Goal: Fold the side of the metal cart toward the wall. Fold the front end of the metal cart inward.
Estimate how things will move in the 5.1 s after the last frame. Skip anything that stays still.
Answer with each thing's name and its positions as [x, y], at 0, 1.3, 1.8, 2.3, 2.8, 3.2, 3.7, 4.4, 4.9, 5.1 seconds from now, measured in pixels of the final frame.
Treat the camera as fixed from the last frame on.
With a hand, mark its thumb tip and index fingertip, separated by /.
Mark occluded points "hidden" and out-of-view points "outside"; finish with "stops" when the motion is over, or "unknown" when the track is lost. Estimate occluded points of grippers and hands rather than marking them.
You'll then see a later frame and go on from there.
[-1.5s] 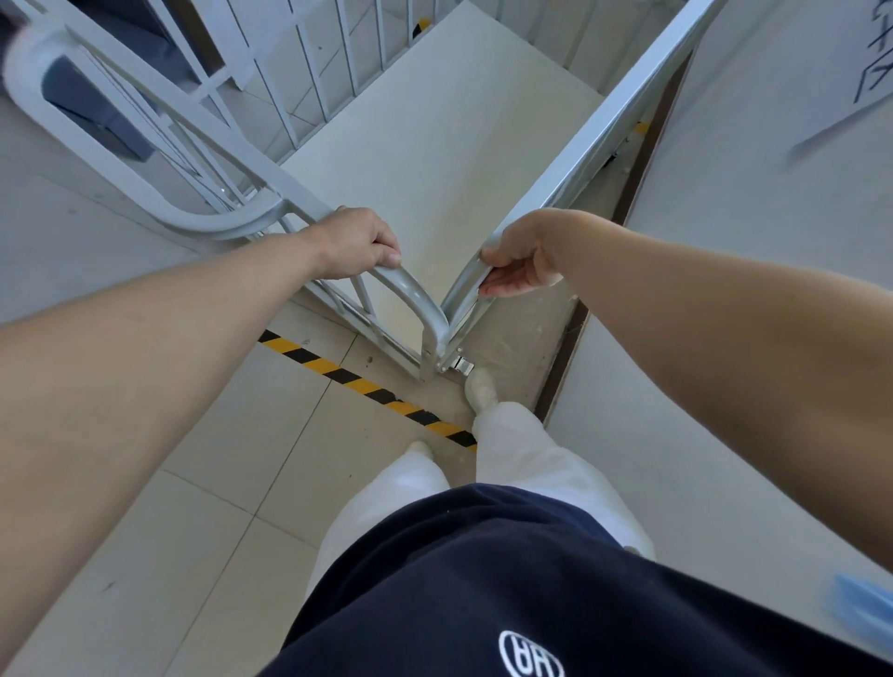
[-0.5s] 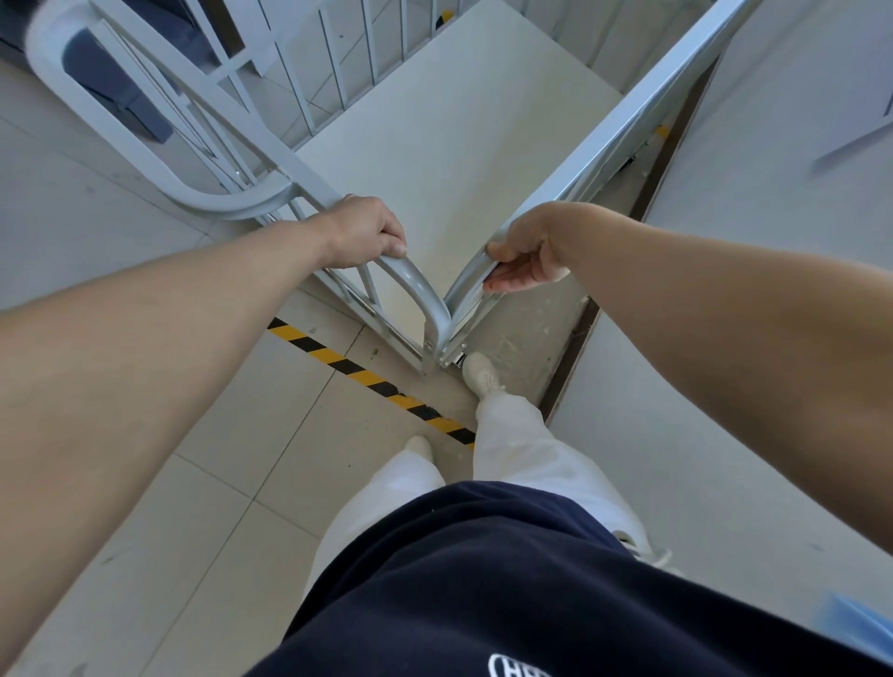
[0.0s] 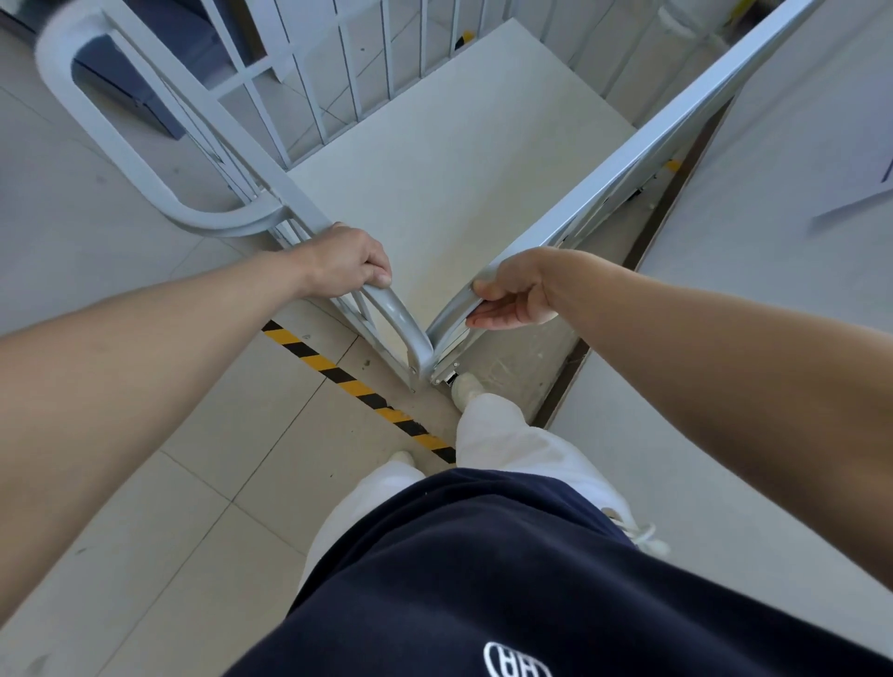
white metal cage cart: [453, 174] [449, 173] [451, 171] [459, 168] [465, 164] [457, 160] [455, 156] [444, 170] [442, 187] [444, 193]
left hand: [386, 271]/[392, 274] [379, 265]/[382, 273] [371, 260]/[376, 264] [374, 263]/[374, 271] [302, 185]/[315, 189] [151, 170]/[148, 173] [123, 163]/[130, 155] [128, 218]/[113, 215] [164, 297]/[125, 288] [185, 316]/[141, 306]
right hand: [472, 297]/[474, 309] [464, 291]/[465, 301] [456, 285]/[454, 298] [497, 271]/[502, 265] [306, 234]/[350, 228] [219, 188]/[232, 156] [141, 179]/[159, 195] [135, 231]/[175, 257] [172, 318]/[201, 329] [196, 337]/[214, 346]

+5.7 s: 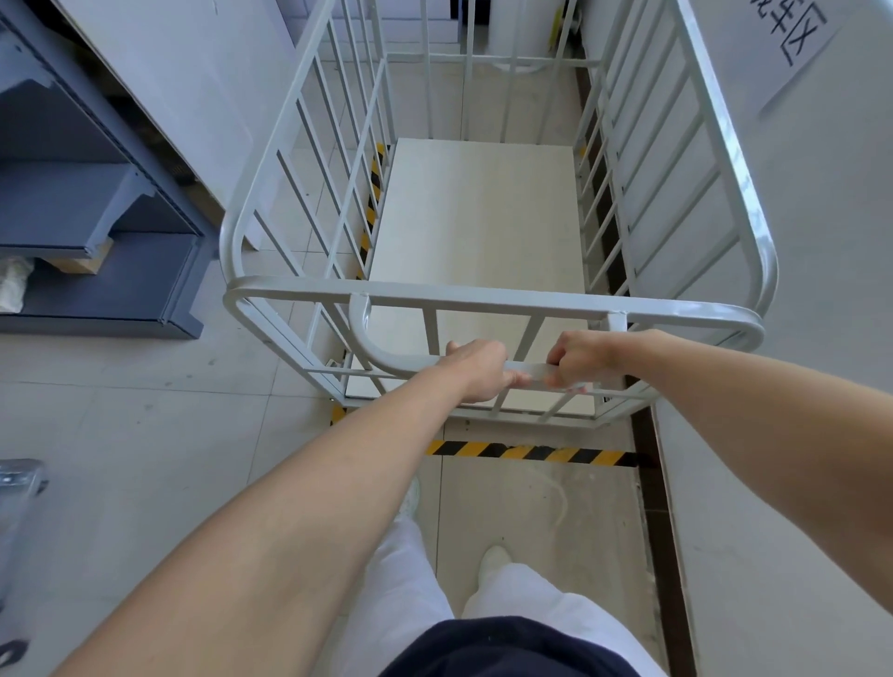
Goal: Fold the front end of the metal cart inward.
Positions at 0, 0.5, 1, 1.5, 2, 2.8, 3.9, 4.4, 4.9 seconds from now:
white metal cage cart: [481, 244] [483, 242] [467, 222] [467, 222] [467, 222] [455, 239] [465, 236] stops
left hand: [531, 371]/[499, 382] [520, 360]/[505, 344] [341, 286]/[342, 268] [175, 242]/[196, 228] [138, 132]/[163, 129] [219, 246]/[259, 232] [249, 219]/[286, 210] [253, 177]/[281, 182] [265, 176]/[260, 167]
right hand: [555, 378]/[551, 384] [556, 377]/[559, 370] [365, 276]/[391, 282] [211, 239]/[256, 250] [199, 169]/[245, 189] [234, 298]/[269, 297] [252, 244]/[276, 254] [247, 207]/[255, 236] [261, 225]/[227, 237]

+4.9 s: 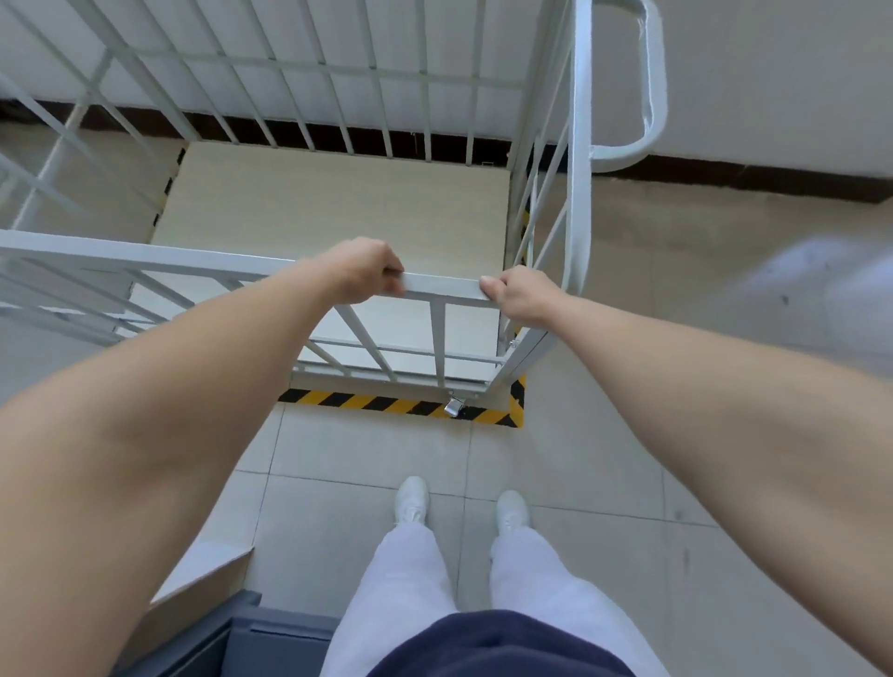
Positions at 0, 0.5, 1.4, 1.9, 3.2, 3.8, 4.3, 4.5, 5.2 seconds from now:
left hand: [395, 286]/[379, 292] [396, 286]/[384, 291] [406, 284]/[391, 289] [408, 284]/[387, 288] [414, 282]/[397, 286] [413, 282]/[402, 287] [416, 281]/[398, 286] [452, 249]/[443, 223] [679, 66]/[645, 51]
right hand: [482, 277]/[505, 308] [492, 280]/[486, 302] [495, 276]/[488, 294] [510, 275]/[501, 288] [511, 272]/[503, 285] [502, 273]/[499, 293] [493, 263]/[511, 291] [497, 218]/[516, 255] [683, 67]/[676, 41]

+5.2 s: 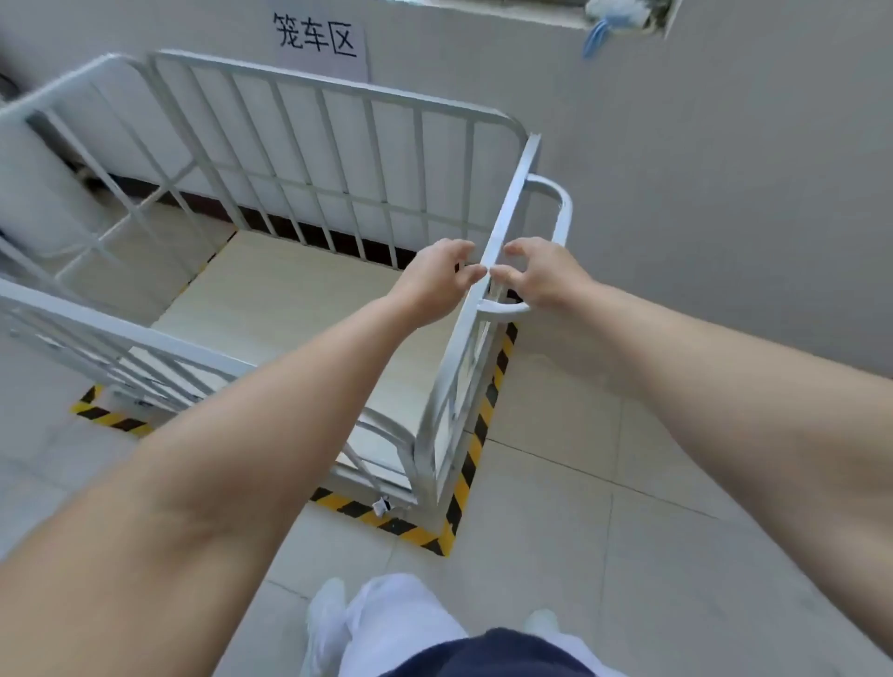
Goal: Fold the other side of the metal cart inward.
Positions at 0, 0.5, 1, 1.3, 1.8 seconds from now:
white metal cage cart: [286, 328] [286, 328] [286, 328] [286, 328] [500, 225]
left hand: [481, 264]/[471, 247] [520, 257]/[489, 238] [547, 256]/[497, 256] [585, 275]/[523, 269] [550, 278]/[548, 286]
right hand: [491, 264]/[506, 243] [526, 248]/[517, 212] [536, 255]/[503, 222] [580, 260]/[545, 250] [559, 231]/[564, 242]

